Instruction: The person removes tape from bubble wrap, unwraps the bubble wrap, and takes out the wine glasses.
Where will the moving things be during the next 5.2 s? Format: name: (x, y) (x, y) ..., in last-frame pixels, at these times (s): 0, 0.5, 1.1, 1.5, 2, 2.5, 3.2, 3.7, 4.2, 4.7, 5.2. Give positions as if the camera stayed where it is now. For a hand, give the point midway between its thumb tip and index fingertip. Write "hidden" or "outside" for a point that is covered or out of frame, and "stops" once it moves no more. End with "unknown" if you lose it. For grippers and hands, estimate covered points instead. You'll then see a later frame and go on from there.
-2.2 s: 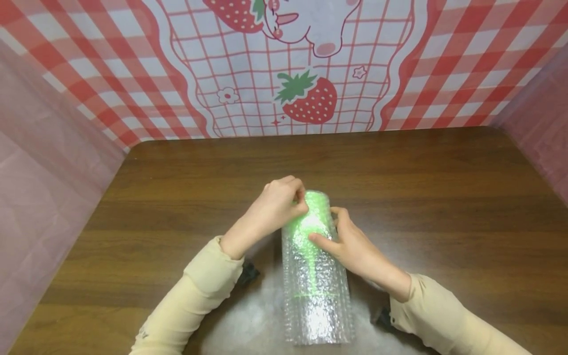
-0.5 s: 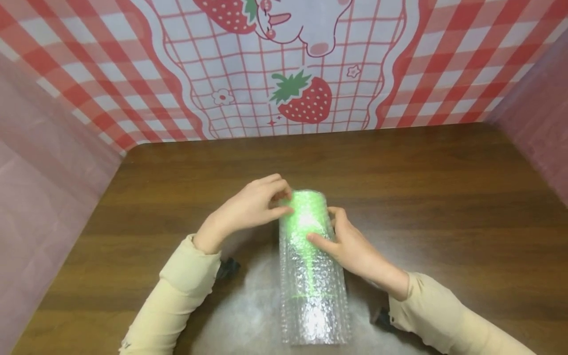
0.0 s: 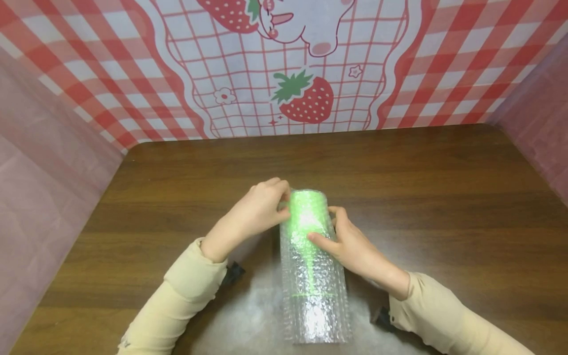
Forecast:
green plastic wine glass: (309, 241) (309, 240) (309, 241) (310, 242) (311, 238) (312, 237) (311, 236) (310, 236) (309, 236) (307, 236) (297, 238)
clear bubble wrap sheet: (313, 267) (313, 267) (313, 267) (313, 267) (313, 264) (314, 264) (313, 263) (309, 261) (309, 261) (306, 261) (295, 261)
left hand: (289, 204) (286, 206) (296, 203) (294, 201) (293, 198) (303, 198) (302, 194) (295, 187) (295, 186) (285, 185) (293, 179)
right hand: (322, 220) (322, 220) (323, 221) (323, 221) (325, 219) (326, 218) (325, 218) (328, 218) (327, 218) (327, 215) (327, 197)

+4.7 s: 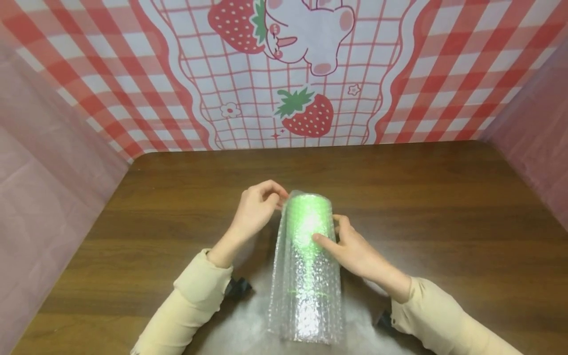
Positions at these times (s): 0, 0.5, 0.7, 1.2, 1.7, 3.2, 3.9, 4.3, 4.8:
green plastic wine glass: (308, 244) (298, 245) (304, 245) (318, 234) (320, 231) (325, 233) stops
clear bubble wrap sheet: (307, 267) (296, 268) (299, 269) (320, 258) (323, 255) (327, 255) stops
left hand: (288, 194) (295, 188) (301, 194) (307, 183) (311, 185) (311, 184) (315, 182) (314, 180) (307, 178)
right hand: (328, 223) (327, 205) (323, 205) (326, 194) (323, 194) stops

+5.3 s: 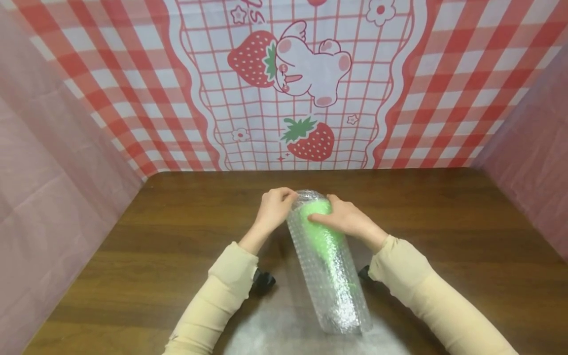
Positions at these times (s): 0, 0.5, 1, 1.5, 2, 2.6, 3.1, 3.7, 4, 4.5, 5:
left hand: (302, 194) (298, 194) (307, 193) (307, 193) (304, 194) (297, 194) (293, 195) (290, 196) stops

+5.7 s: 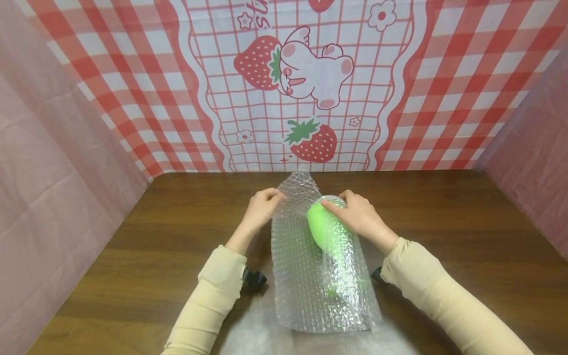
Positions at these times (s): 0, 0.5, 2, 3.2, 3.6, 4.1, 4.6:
left hand: (289, 196) (285, 195) (276, 192) (269, 191) stops
right hand: (337, 199) (338, 196) (352, 197) (357, 197) (358, 198) (360, 200) (357, 194)

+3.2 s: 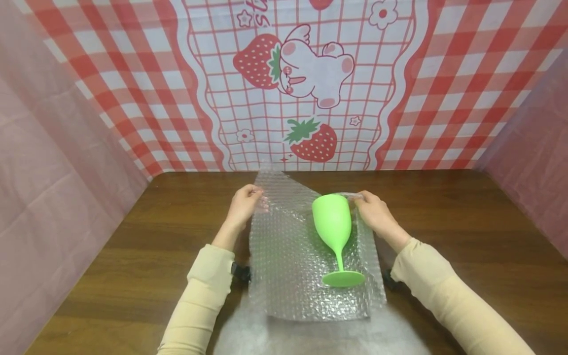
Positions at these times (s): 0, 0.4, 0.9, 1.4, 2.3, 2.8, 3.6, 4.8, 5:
left hand: (269, 191) (266, 191) (264, 191) (265, 189) (264, 194) (261, 196) (259, 197) stops
right hand: (357, 197) (358, 198) (360, 200) (357, 194) (365, 192) (369, 193) (375, 196) (377, 202) (377, 202)

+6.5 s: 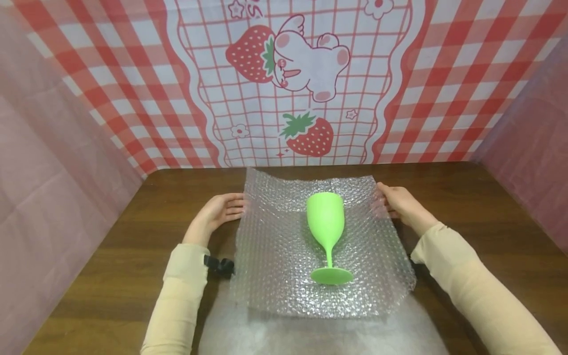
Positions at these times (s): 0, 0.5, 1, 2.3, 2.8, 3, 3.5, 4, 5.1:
green plastic wine glass: (327, 233) (327, 233) (327, 233) (327, 233) (327, 233) (326, 233) (333, 233) (342, 232) (352, 220)
left hand: (247, 195) (219, 173) (221, 171) (258, 212) (262, 222) stops
right hand: (380, 192) (396, 186) (403, 184) (343, 208) (332, 219) (333, 222) (342, 223) (352, 225) (360, 227)

